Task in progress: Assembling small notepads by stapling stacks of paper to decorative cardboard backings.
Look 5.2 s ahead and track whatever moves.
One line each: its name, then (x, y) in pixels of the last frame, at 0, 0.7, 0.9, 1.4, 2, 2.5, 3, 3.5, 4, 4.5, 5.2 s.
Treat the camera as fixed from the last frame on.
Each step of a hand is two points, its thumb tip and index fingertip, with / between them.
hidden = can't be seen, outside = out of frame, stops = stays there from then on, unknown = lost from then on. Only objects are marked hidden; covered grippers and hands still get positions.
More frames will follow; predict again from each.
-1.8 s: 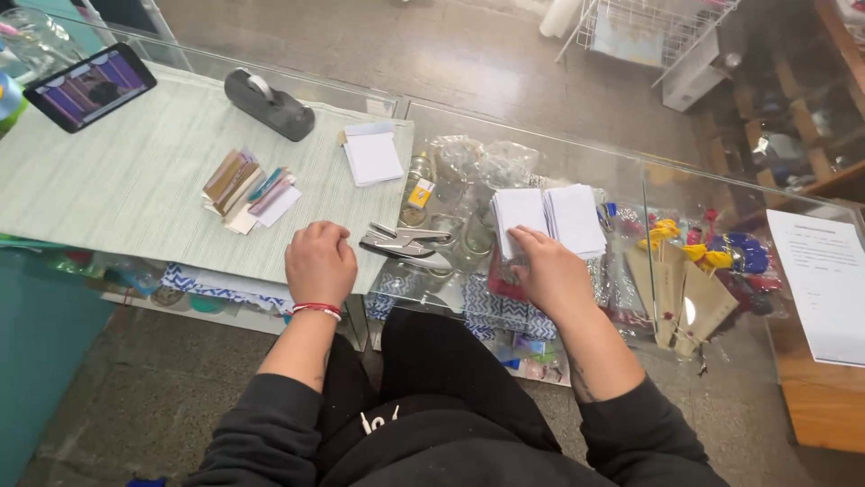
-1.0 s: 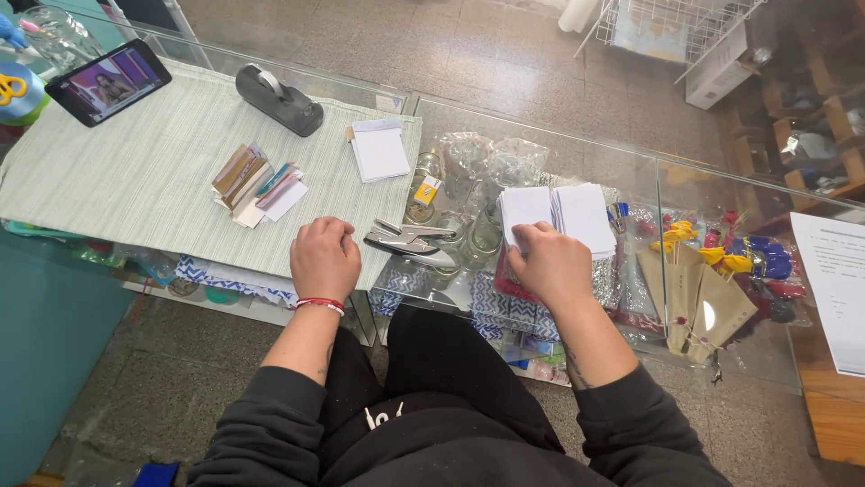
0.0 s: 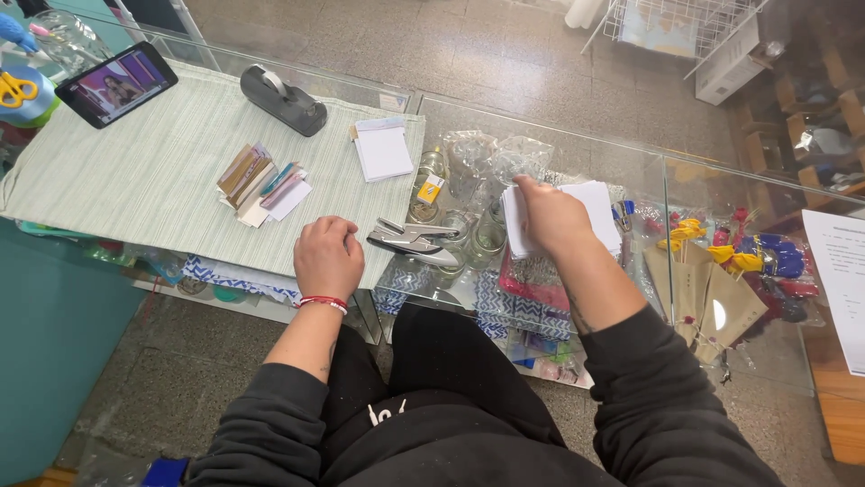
small stack of white paper sheets: (519, 222) (519, 222) (514, 223) (514, 224) (514, 223) (508, 217) (352, 247) (312, 233) (317, 240) (299, 246) (296, 236)
left hand: (349, 240)/(353, 238) (349, 241)/(353, 237) (349, 240)/(352, 238) (348, 242)/(352, 238) (348, 241)/(352, 238) (347, 241)/(351, 238) (383, 243)/(377, 236) (329, 231)/(319, 210) (340, 237)/(323, 217) (336, 240)/(301, 212) (322, 206)/(313, 202)
right hand: (530, 225)/(521, 183) (529, 230)/(529, 192) (529, 229)/(529, 192) (527, 229)/(519, 189) (528, 221)/(526, 199) (528, 189)/(519, 174) (388, 221)/(377, 213) (350, 236)/(346, 206) (361, 228)/(358, 225) (347, 238)/(352, 232) (346, 235)/(354, 239)

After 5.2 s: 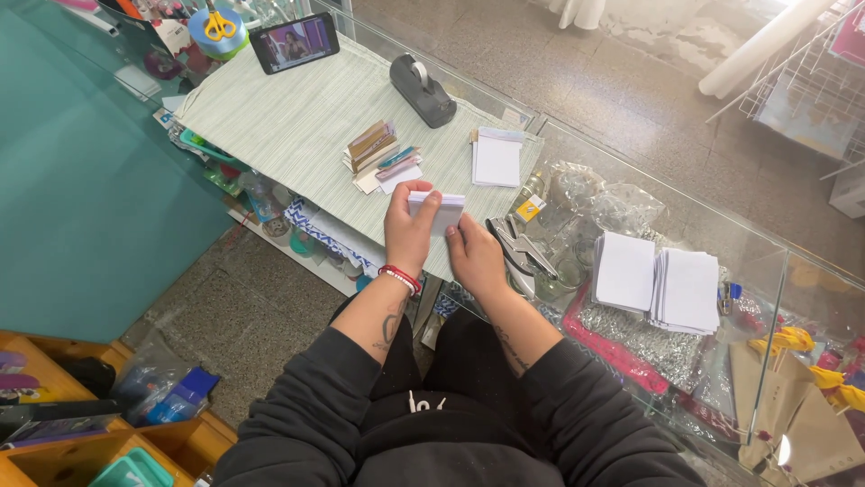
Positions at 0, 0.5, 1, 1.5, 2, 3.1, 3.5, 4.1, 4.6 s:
small stack of white paper sheets: (438, 211) (440, 211) (436, 218) (438, 220) (434, 227) (432, 237) (432, 238) (446, 229) (449, 235)
pink floral cardboard strip: (401, 177) (401, 177) (408, 176) (427, 177) (424, 192) (426, 208) (427, 206) (443, 207) (444, 217)
left hand: (439, 194)/(430, 188) (435, 218)/(424, 202) (391, 195)/(397, 190) (391, 205)/(413, 191) (399, 208)/(413, 209) (424, 208)/(427, 192) (424, 211)/(424, 201) (444, 215)/(443, 205) (452, 228)/(448, 220)
right hand: (448, 227)/(453, 233) (452, 227)/(456, 235) (457, 230)/(456, 221) (461, 230)/(458, 206) (459, 231)/(452, 210) (457, 232)/(445, 215) (458, 232)/(445, 215) (435, 244)/(465, 194) (437, 247)/(461, 205)

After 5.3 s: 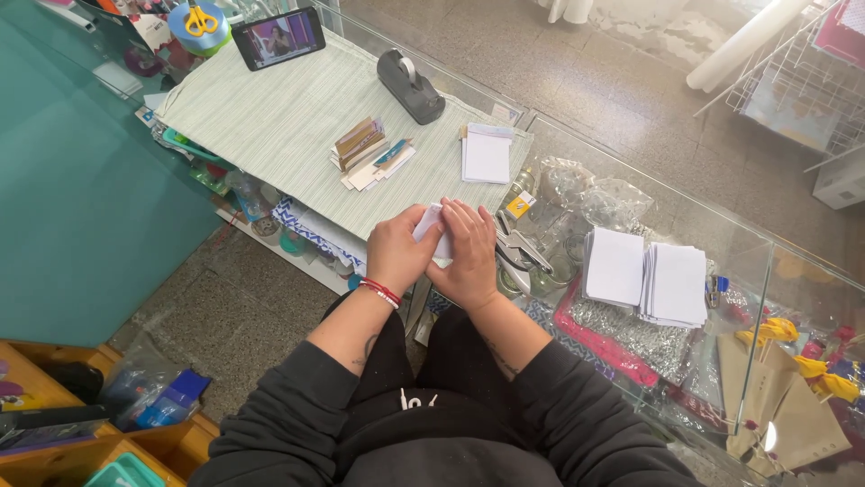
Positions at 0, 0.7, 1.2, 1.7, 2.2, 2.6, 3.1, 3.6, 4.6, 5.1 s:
small stack of white paper sheets: (437, 234) (434, 222) (419, 204) (432, 206) (443, 199) (452, 199) (437, 199) (432, 190) (421, 167) (450, 180)
pink floral cardboard strip: (428, 218) (416, 210) (385, 205) (400, 207) (412, 213) (430, 220) (437, 227) (443, 221) (441, 200) (466, 214)
silver and black plier stapler: (516, 249) (516, 249) (516, 249) (516, 249) (516, 249) (516, 249) (516, 249) (502, 237) (480, 238) (479, 245)
left hand: (438, 227)/(435, 220) (427, 213)/(425, 212) (397, 199)/(395, 192) (412, 202)/(409, 196) (422, 198)/(417, 193) (435, 212)/(426, 208) (429, 222)/(425, 218) (428, 218)/(427, 212) (426, 200)/(422, 196) (452, 213)/(447, 203)
right hand: (424, 248)/(443, 209) (422, 243)/(461, 192) (446, 233)/(477, 189) (455, 232)/(471, 194) (418, 247)/(435, 238) (446, 230)/(450, 243) (454, 228)/(458, 234) (485, 257)/(527, 224) (463, 261)/(469, 236) (460, 252)/(473, 243)

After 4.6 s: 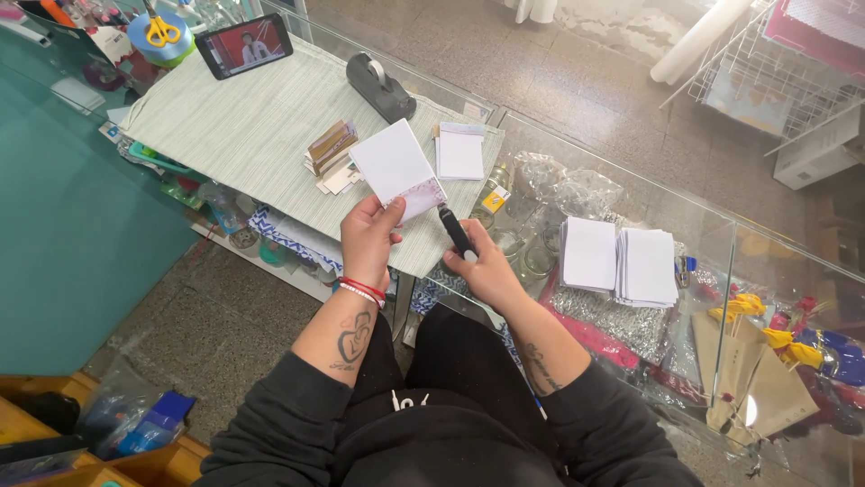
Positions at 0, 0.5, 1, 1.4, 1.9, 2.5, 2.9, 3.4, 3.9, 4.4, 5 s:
small stack of white paper sheets: (396, 168) (425, 178) (432, 182) (435, 189) (428, 189) (391, 182) (396, 192) (423, 198) (432, 220) (461, 179) (468, 161)
pink floral cardboard strip: (418, 199) (443, 211) (451, 213) (457, 219) (454, 217) (418, 208) (419, 219) (409, 224) (437, 185) (462, 149) (466, 133)
left hand: (402, 199)/(399, 196) (429, 211)/(424, 201) (436, 217)/(432, 210) (442, 224)/(434, 216) (440, 223)/(431, 216) (404, 213)/(391, 198) (410, 217)/(391, 198) (403, 223)/(397, 201) (415, 218)/(419, 211) (400, 199)/(402, 194) (409, 212)/(409, 208)
right hand: (443, 258)/(448, 233) (439, 249)/(452, 240) (440, 247)/(452, 252) (443, 248)/(464, 259) (445, 249)/(466, 255) (445, 252)/(475, 223) (443, 260)/(472, 228) (444, 262)/(471, 225) (430, 229)/(432, 206) (470, 168)/(473, 163) (477, 141)/(485, 140)

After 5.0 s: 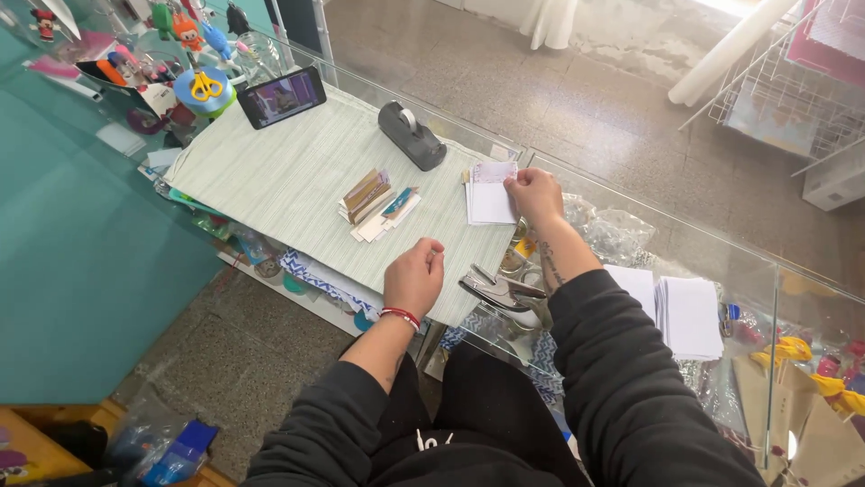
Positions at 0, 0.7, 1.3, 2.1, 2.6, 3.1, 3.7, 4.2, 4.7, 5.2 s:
left hand: (440, 259)/(440, 254) (438, 258)/(439, 254) (437, 260)/(439, 257) (438, 261)/(440, 258) (436, 262)/(438, 259) (476, 287)/(480, 282) (517, 331)/(523, 329) stops
right hand: (505, 183)/(512, 181) (461, 189)/(508, 167) (458, 184)/(509, 153) (463, 198)/(498, 164) (601, 309)/(593, 283) (617, 342)/(612, 315) (627, 326)/(615, 319) (623, 328)/(615, 319) stops

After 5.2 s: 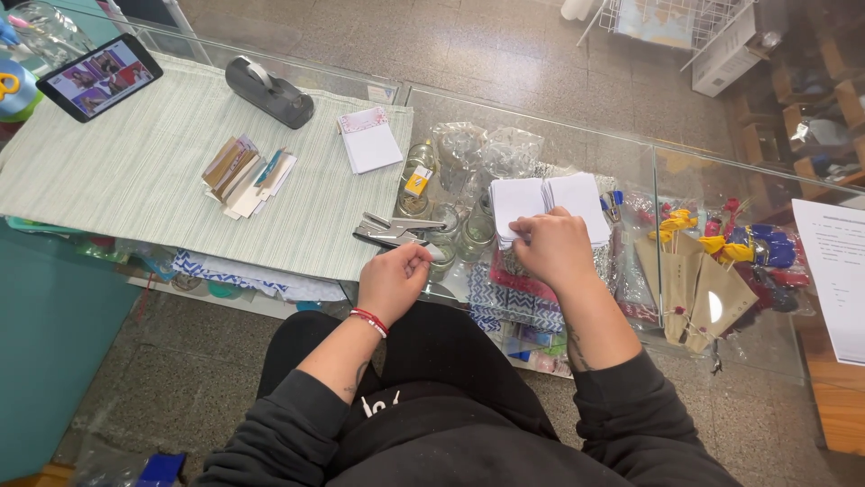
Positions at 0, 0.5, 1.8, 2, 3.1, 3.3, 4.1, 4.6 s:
silver and black plier stapler: (399, 233) (399, 233) (399, 233) (399, 233) (376, 220) (407, 217) stops
small stack of white paper sheets: (518, 206) (517, 206) (484, 192) (384, 236) (320, 232) (326, 226) (321, 217) (321, 219)
left hand: (423, 267)/(427, 265) (424, 268)/(427, 266) (426, 255)/(430, 247) (386, 229)/(383, 220) (329, 234)/(323, 231) (334, 226)/(323, 218) (338, 229)/(321, 211) (323, 237)/(324, 219)
right hand: (521, 243)/(516, 231) (521, 244)/(517, 233) (506, 221)/(494, 205) (411, 270)/(392, 257) (386, 231)/(376, 201) (365, 230)/(357, 187) (349, 227)/(344, 214) (342, 226)/(341, 222)

